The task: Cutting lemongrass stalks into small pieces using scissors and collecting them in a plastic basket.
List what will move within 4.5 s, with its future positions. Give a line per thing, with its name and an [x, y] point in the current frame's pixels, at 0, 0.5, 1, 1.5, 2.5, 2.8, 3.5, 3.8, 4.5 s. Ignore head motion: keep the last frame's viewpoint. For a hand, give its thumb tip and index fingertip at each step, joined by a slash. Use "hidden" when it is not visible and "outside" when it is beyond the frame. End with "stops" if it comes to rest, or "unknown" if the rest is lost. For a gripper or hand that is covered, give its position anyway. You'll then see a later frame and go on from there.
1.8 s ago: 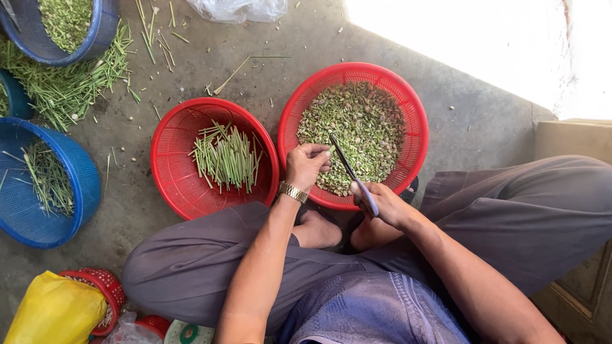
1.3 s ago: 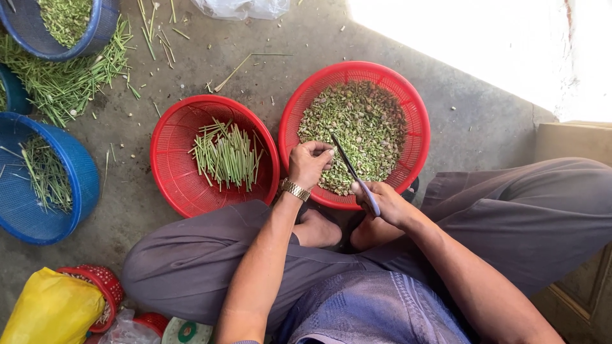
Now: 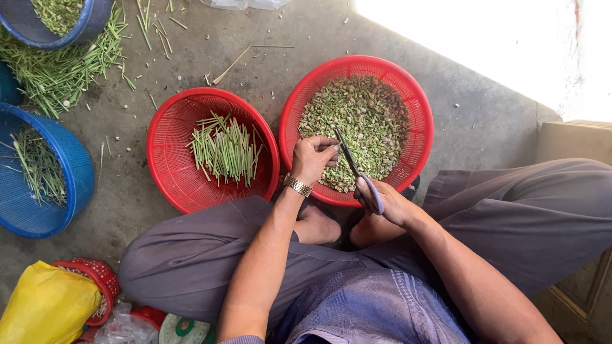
purple-handled scissors: [359, 176] [359, 174] [360, 180] [397, 150] [500, 93] [488, 92] [382, 153] [380, 153] [367, 184]
bunch of lemongrass stalks: hidden hidden hidden hidden hidden hidden [234, 154] [216, 156] [300, 158]
left hand: [336, 148]/[336, 143] [335, 146]/[334, 140] [333, 148]/[332, 144] [304, 114]/[303, 117] [211, 155]/[205, 155] [231, 151]/[212, 157] [243, 154]/[232, 156] [225, 153]/[215, 155] [317, 141]/[310, 124]
right hand: [356, 183]/[360, 202] [357, 180]/[360, 200] [356, 188]/[364, 200] [389, 158]/[390, 161] [477, 107]/[483, 103] [466, 93]/[467, 91] [372, 186]/[379, 185] [368, 183]/[378, 183] [369, 194]/[370, 205]

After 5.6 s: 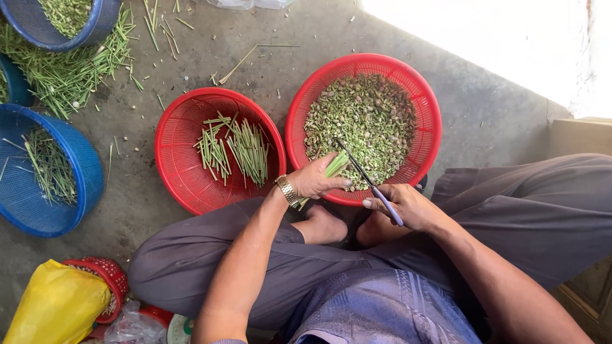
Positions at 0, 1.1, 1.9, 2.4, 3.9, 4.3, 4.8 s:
bunch of lemongrass stalks: [322, 177] [323, 170] [332, 176] [342, 178] [357, 197] [350, 207] [354, 206]
left hand: [347, 183]/[345, 167] [342, 167]/[341, 162] [340, 182]/[342, 180] [353, 183]/[353, 181] [359, 218]/[364, 173] [358, 231]/[350, 175] [362, 224]/[357, 197]
right hand: [365, 205]/[386, 214] [364, 195]/[377, 206] [360, 205]/[376, 215] [353, 199]/[368, 212] [360, 204]/[361, 203] [350, 217]/[352, 212] [360, 208]/[370, 209]

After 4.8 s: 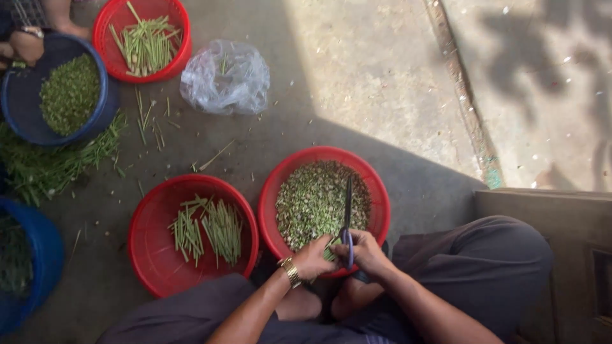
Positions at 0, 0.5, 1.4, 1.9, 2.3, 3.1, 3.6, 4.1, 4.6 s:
purple-handled scissors: [347, 226] [355, 207] [354, 211] [347, 215] [362, 208] [340, 241] [334, 247] [333, 243] [336, 252]
bunch of lemongrass stalks: [330, 250] [339, 237] [330, 248] [339, 243] [341, 236] [304, 223] [306, 229] [307, 225] [313, 236]
left hand: [338, 267]/[331, 243] [347, 253]/[348, 211] [320, 225]/[328, 221] [332, 258]/[335, 215] [338, 246]/[339, 232] [309, 214]/[314, 214] [307, 226]/[307, 236] [309, 221]/[314, 226] [315, 230]/[315, 239]
right hand: [335, 250]/[343, 250] [339, 232]/[344, 228] [341, 237]/[345, 233] [335, 241]/[341, 239] [345, 230]/[351, 230] [336, 248]/[345, 257] [332, 259]/[347, 267] [328, 249]/[337, 259] [333, 261]/[345, 270]

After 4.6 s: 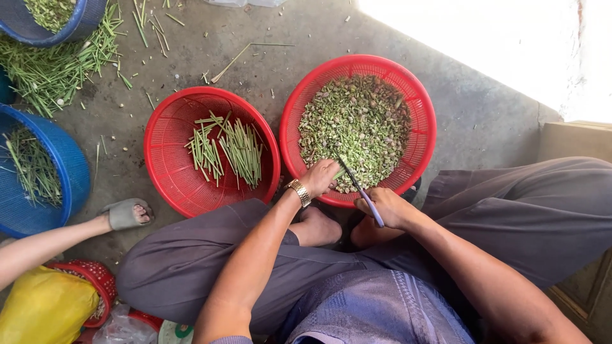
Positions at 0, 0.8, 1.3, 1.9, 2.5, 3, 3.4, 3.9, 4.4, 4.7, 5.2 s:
purple-handled scissors: [361, 191] [358, 187] [358, 194] [360, 192] [372, 152] [377, 153] [364, 175] [362, 184] stops
bunch of lemongrass stalks: [335, 172] [327, 158] [333, 168] [335, 170] [359, 173] [341, 147] [340, 151] [336, 160] [335, 164] [331, 152] [339, 162]
left hand: [338, 165]/[337, 175] [328, 153]/[331, 161] [338, 166]/[336, 182] [341, 171]/[339, 185] [365, 158]/[364, 157] [339, 152]/[347, 152] [341, 149]/[346, 156] [345, 158]/[338, 169] [338, 165]/[333, 176] [335, 154]/[334, 164] [343, 160]/[339, 172]
right hand: [356, 201]/[369, 211] [352, 187]/[361, 204] [353, 204]/[366, 213] [357, 206]/[375, 214] [355, 180]/[363, 175] [367, 162]/[370, 176] [359, 184]/[364, 188] [351, 199]/[367, 207] [359, 197]/[371, 206] [356, 191]/[371, 204] [346, 188]/[363, 198]

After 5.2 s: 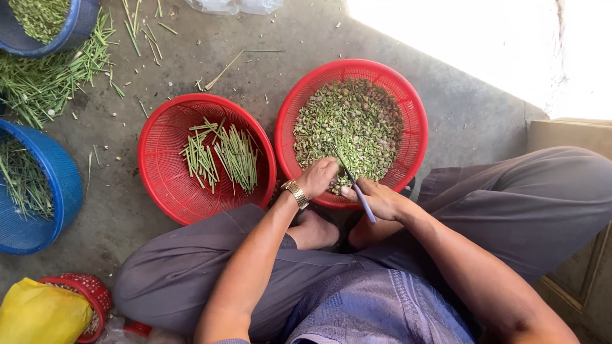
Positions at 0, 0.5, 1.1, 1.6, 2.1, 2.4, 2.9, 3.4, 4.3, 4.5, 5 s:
purple-handled scissors: [354, 184] [354, 191] [348, 187] [351, 192] [352, 192] [357, 176] [367, 150] [373, 151] [352, 189] stops
bunch of lemongrass stalks: [334, 166] [338, 174] [324, 165] [329, 170] [332, 176] [329, 167] [346, 184] [350, 183] [330, 168] [328, 171] [331, 176]
left hand: [338, 164]/[335, 176] [341, 176]/[337, 189] [328, 157]/[330, 167] [332, 171]/[329, 182] [336, 178]/[332, 188] [329, 165]/[340, 165] [349, 161]/[356, 162] [353, 189]/[346, 187] [331, 174]/[325, 181] [330, 176]/[322, 187] [333, 179]/[328, 189]
right hand: [342, 191]/[358, 200] [337, 201]/[360, 214] [336, 196]/[355, 203] [352, 203]/[365, 215] [352, 203]/[364, 211] [341, 190]/[358, 205] [347, 178]/[356, 173] [354, 177]/[361, 176] [343, 202]/[358, 210] [346, 204]/[363, 215] [348, 205]/[362, 214]

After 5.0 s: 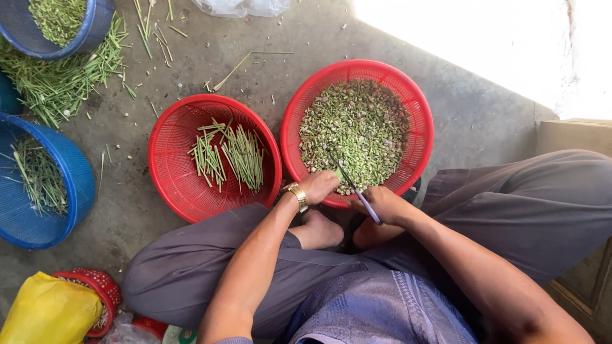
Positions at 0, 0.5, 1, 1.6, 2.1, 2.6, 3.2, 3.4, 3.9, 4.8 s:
purple-handled scissors: [356, 190] [355, 190] [355, 194] [365, 157] [373, 153] [377, 143] [357, 178] [358, 181] [353, 187] [354, 180]
bunch of lemongrass stalks: [338, 175] [340, 174] [334, 174] [351, 180] [355, 176] [353, 170] [335, 155] [338, 159] [333, 164] [330, 150]
left hand: [339, 178]/[334, 188] [344, 175]/[338, 183] [338, 178]/[330, 186] [345, 186]/[346, 184] [352, 183]/[347, 182] [351, 168]/[349, 164] [334, 153]/[332, 149] [338, 162]/[337, 157] [333, 163]/[329, 161] [332, 149]/[329, 147]
right hand: [354, 205]/[368, 213] [345, 204]/[362, 205] [352, 205]/[368, 214] [349, 184]/[355, 180] [355, 180]/[360, 175] [355, 167]/[358, 164] [350, 186]/[361, 197] [349, 192]/[364, 203] [352, 197]/[368, 212] [350, 186]/[360, 201]

